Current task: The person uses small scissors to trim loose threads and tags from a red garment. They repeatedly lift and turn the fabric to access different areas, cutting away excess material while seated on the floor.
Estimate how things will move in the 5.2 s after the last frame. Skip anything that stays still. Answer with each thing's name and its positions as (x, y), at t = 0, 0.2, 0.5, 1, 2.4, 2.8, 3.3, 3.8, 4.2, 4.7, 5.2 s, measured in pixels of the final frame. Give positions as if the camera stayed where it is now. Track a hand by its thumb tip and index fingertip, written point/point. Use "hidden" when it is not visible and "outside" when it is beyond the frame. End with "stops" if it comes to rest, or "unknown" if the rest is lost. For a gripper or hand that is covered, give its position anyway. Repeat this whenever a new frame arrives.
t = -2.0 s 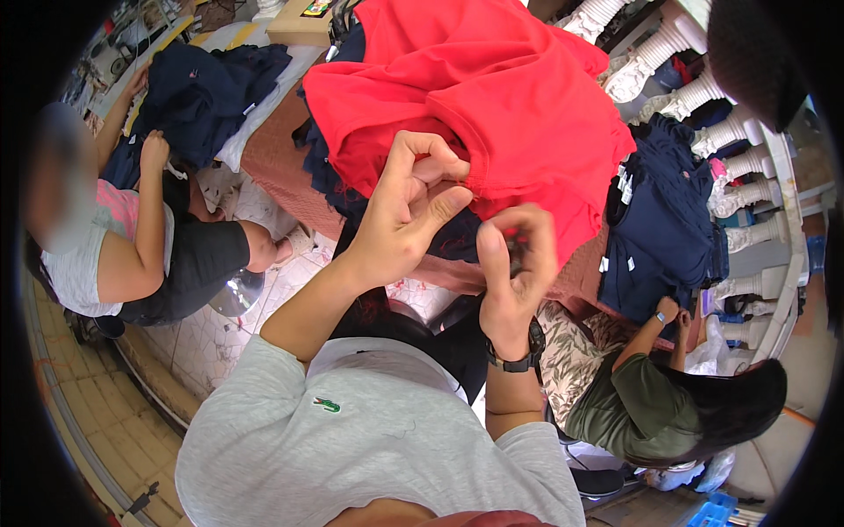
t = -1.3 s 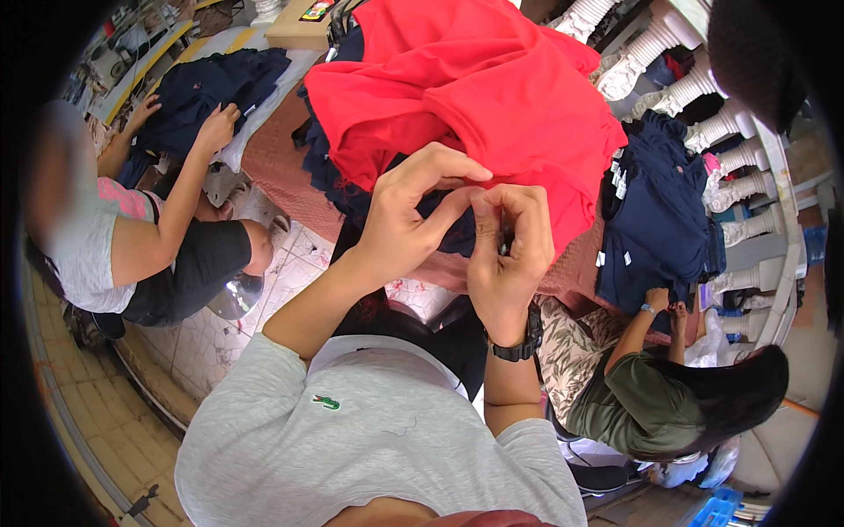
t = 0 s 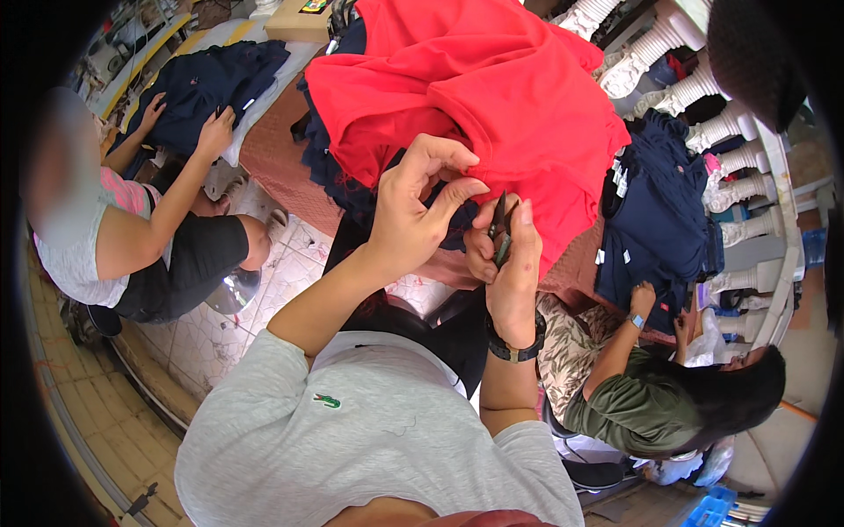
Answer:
red garment: (477, 112) (477, 112) (478, 113) (477, 113) (481, 98) (485, 104) (482, 108) (481, 114) (476, 116) (475, 116) (484, 83)
small black thread snips: (501, 229) (497, 229) (496, 228) (460, 202) (528, 220) (536, 229) (525, 234) (468, 218) (462, 198) (456, 199) (516, 201)
left hand: (475, 182)/(462, 160) (462, 174)/(452, 155) (468, 170)/(459, 143) (456, 169)/(451, 170) (487, 170)/(479, 173) (481, 173)/(476, 178) (484, 178)/(478, 171) (459, 174)/(454, 175) (452, 177)/(446, 175) (436, 193)/(438, 195) (470, 122)/(489, 100)
right hand: (527, 202)/(482, 227) (521, 204)/(476, 221) (516, 202)/(475, 220) (475, 194)/(444, 213) (511, 187)/(539, 159) (513, 198)/(520, 167) (497, 206)/(516, 178) (484, 205)/(450, 227) (469, 210)/(454, 222) (467, 205)/(462, 233) (511, 190)/(533, 161)

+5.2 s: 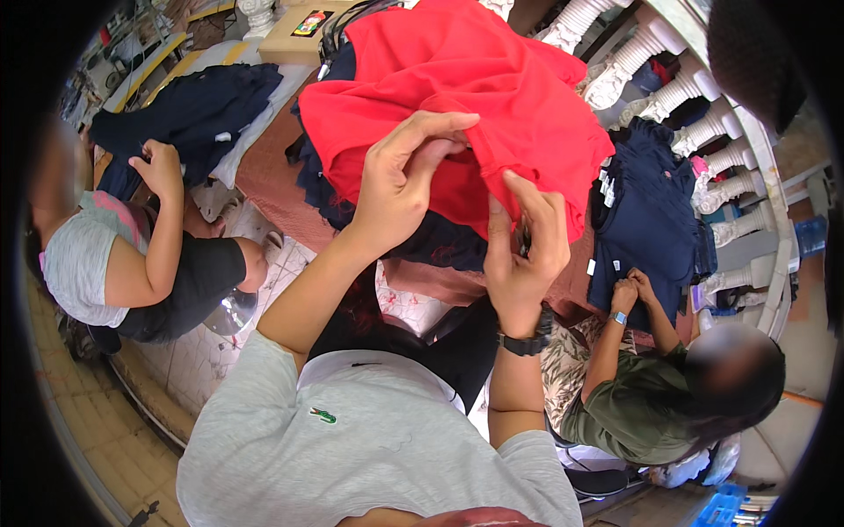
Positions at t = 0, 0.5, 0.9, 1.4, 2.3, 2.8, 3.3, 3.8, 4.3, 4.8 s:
red garment: (464, 105) (472, 104) (472, 114) (475, 120) (471, 124) (471, 123) (473, 110) (473, 112) (473, 106) (467, 126)
small black thread snips: (500, 217) (553, 218) (538, 230) (513, 241) (528, 242) (556, 241) (564, 218) (562, 213) (575, 226) (516, 255)
left hand: (453, 143)/(470, 122) (525, 195)/(526, 164) (506, 179)/(497, 180) (514, 192)/(506, 193) (516, 206)/(507, 207) (508, 206)/(499, 196) (525, 175)/(526, 163) (528, 164)/(524, 163) (516, 149)/(509, 154) (465, 160)/(481, 144)
right hand: (495, 207)/(513, 178) (528, 195)/(520, 187) (514, 204)/(518, 193) (537, 218)/(493, 239) (547, 220)/(515, 248) (531, 209)/(534, 197) (542, 197)/(531, 190) (546, 197)/(559, 198) (548, 204)/(566, 195) (480, 226)/(517, 204)

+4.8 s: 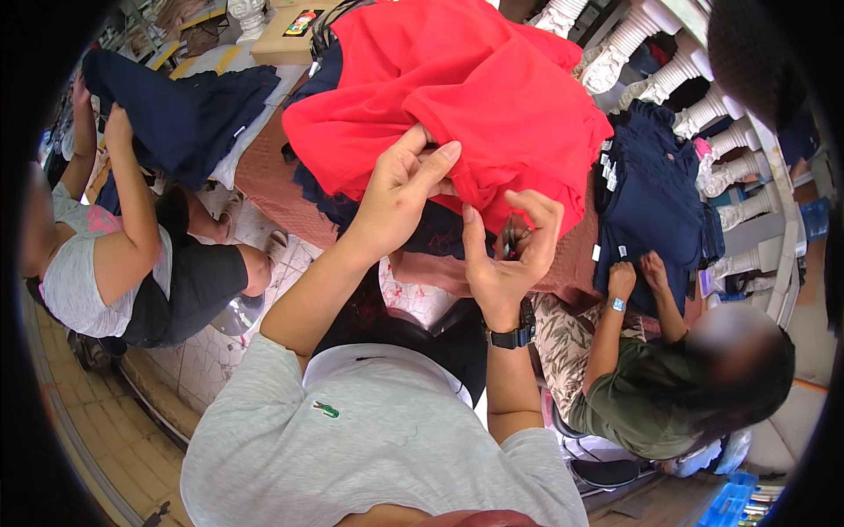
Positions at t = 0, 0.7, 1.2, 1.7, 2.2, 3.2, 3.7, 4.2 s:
red garment: (455, 112) (481, 123) (472, 102) (437, 110) (481, 96) (522, 116) (518, 108) (529, 114)
small black thread snips: (510, 240) (654, 89) (645, 82) (485, 71) (613, 88) (638, 85) (565, 123) (598, 112)
left hand: (452, 145)/(468, 129) (378, 113)/(366, 80) (277, 32)/(338, 57) outside/(450, 12) (369, 127)/(350, 90) (433, 61)/outside (484, 100)/(493, 6) (494, 110)/(501, 25)
right hand: (473, 212)/(509, 187) (631, 77)/(626, 70) (624, 72)/(620, 65) (433, 70)/(448, 56) (616, 53)/(622, 66) (616, 73)/(629, 76) (536, 94)/(522, 91) (565, 77)/(578, 87)

